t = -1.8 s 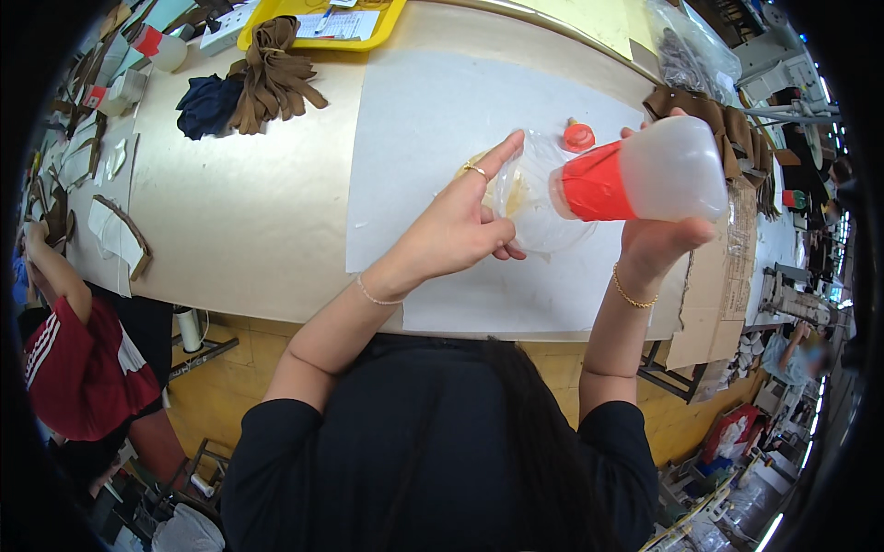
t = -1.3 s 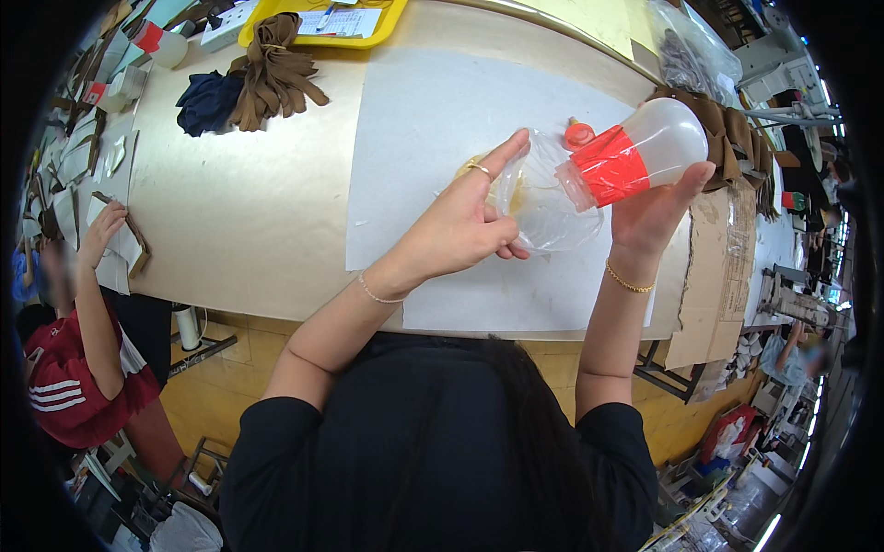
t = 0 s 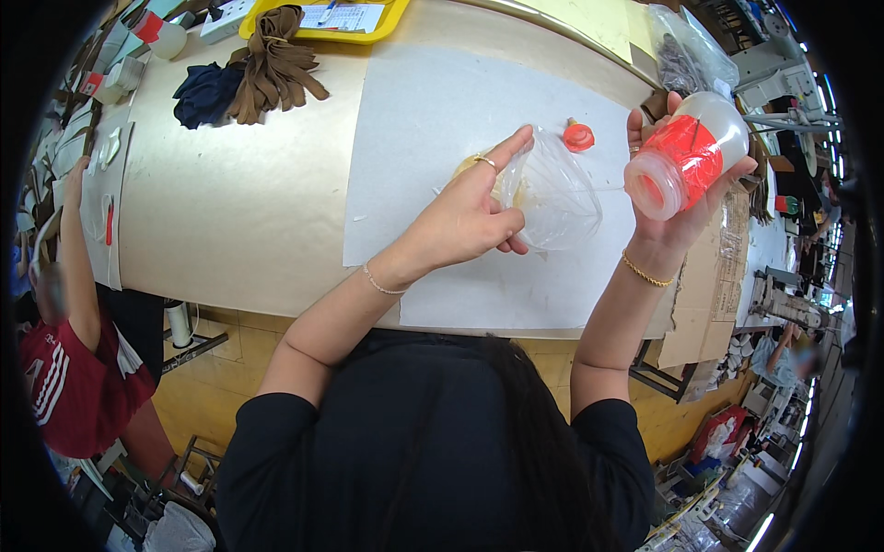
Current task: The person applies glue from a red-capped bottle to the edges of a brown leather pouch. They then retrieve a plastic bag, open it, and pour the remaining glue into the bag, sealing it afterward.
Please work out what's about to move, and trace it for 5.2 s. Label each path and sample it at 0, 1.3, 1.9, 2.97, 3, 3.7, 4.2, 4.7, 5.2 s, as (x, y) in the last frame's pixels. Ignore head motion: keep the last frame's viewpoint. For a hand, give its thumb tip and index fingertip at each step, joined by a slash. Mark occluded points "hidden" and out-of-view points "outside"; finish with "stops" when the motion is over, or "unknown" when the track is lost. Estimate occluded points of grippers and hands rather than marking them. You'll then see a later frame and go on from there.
translucent glue bottle with red tape: (688, 152) (605, 151) (612, 153) (684, 174) (683, 172) (636, 188) (626, 224) stops
clear plastic bag: (544, 193) (542, 197) (544, 196) (550, 188) (550, 185) (538, 179) (532, 175) (524, 176) (536, 184)
left hand: (512, 215)/(523, 130) (510, 211)/(516, 135) (513, 212)/(524, 140) (513, 202)/(526, 129) (513, 201)/(526, 129) (503, 193)/(522, 121) (499, 194)/(518, 123) (492, 196)/(508, 120) (496, 202)/(514, 127)
right hand: (753, 171)/(689, 98) (664, 151)/(602, 124) (673, 162)/(607, 128) (738, 202)/(689, 138) (738, 201)/(691, 137) (692, 227)/(668, 157) (643, 292)/(695, 208) (618, 279)/(666, 280) (648, 283)/(669, 228)

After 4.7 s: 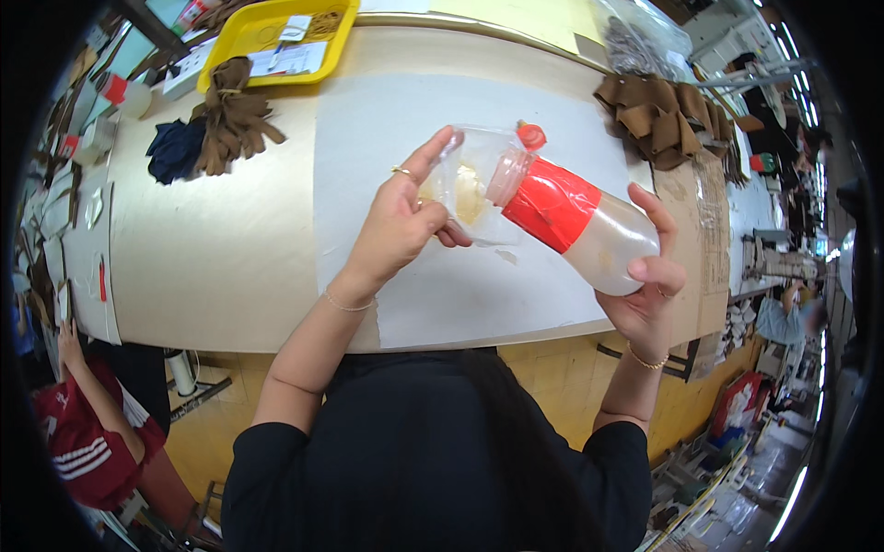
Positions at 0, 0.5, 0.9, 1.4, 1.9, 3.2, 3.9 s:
translucent glue bottle with red tape: (575, 218) (586, 217) (631, 234) (613, 183) (626, 160) (588, 190) (588, 190)
clear plastic bag: (472, 188) (486, 193) (494, 196) (493, 197) (489, 193) (468, 247) (473, 251)
left hand: (443, 213)/(451, 136) (448, 218)/(458, 141) (455, 221)/(466, 146) (452, 222)/(464, 147) (445, 216)/(457, 142) (422, 330)/(425, 232) (435, 327)/(441, 231)
right hand: (582, 273)/(625, 266) (615, 272)/(632, 212) (647, 225)/(647, 187) (645, 223)/(623, 155) (629, 201)/(608, 148) (503, 237)/(514, 184) (479, 264)/(483, 186)

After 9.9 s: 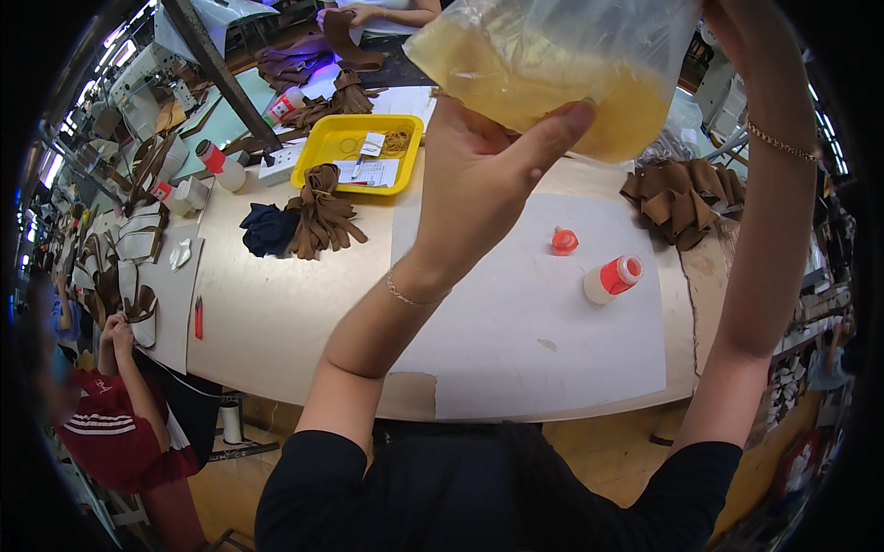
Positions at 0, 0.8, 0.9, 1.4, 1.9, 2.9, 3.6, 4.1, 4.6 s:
clear plastic bag: (559, 69) (529, 147) (523, 151) (499, 177) (495, 158) (505, 187) (486, 222) (505, 234) (490, 221)
left hand: (578, 112)/(520, 40) (543, 143)/(527, 132) (527, 148)/(508, 137) (501, 166)/(483, 159) (491, 137)/(474, 136) (494, 159)/(495, 157) (484, 202)/(476, 197) (487, 223)/(491, 208) (470, 205)/(476, 204)

